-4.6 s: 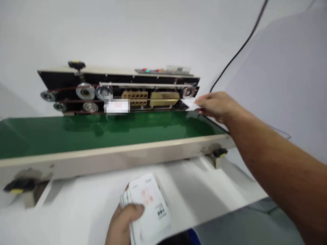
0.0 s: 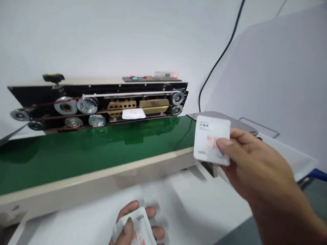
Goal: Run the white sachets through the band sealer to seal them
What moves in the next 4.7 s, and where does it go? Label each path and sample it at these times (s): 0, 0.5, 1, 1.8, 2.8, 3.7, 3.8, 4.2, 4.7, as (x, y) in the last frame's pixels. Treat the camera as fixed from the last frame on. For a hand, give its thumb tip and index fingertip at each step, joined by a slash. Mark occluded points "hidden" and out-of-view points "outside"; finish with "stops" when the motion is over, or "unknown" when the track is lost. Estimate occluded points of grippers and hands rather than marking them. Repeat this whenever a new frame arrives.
stack of white sachets: hidden hidden (143, 234) outside hidden (143, 244) (136, 241) outside outside
white sachet with red print: (212, 140) (203, 105) (69, 128) stops
white sachet with red print: hidden hidden (150, 224) (156, 228) (198, 158) (173, 124) (169, 118) stops
white sachet with red print: hidden hidden hidden hidden hidden (139, 244) (128, 241) (127, 234) (138, 222)
right hand: (211, 135)/(213, 131) (199, 108)/(199, 108) (182, 108)/(188, 102) (154, 221)/(159, 218) (199, 159)/(194, 150) unknown

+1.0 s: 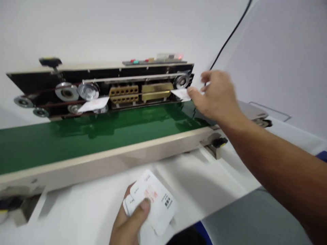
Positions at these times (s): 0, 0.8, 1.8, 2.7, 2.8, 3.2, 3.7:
stack of white sachets: (149, 206) (145, 226) hidden (149, 213) (143, 210) (141, 214) (142, 215)
white sachet with red print: (155, 199) (161, 201) (203, 139) (178, 106) (174, 100) stops
white sachet with red print: hidden hidden hidden (146, 210) (136, 207) (134, 202) (144, 193)
right hand: (188, 91)/(195, 84) (159, 195)/(164, 193) (205, 139)/(199, 132) unknown

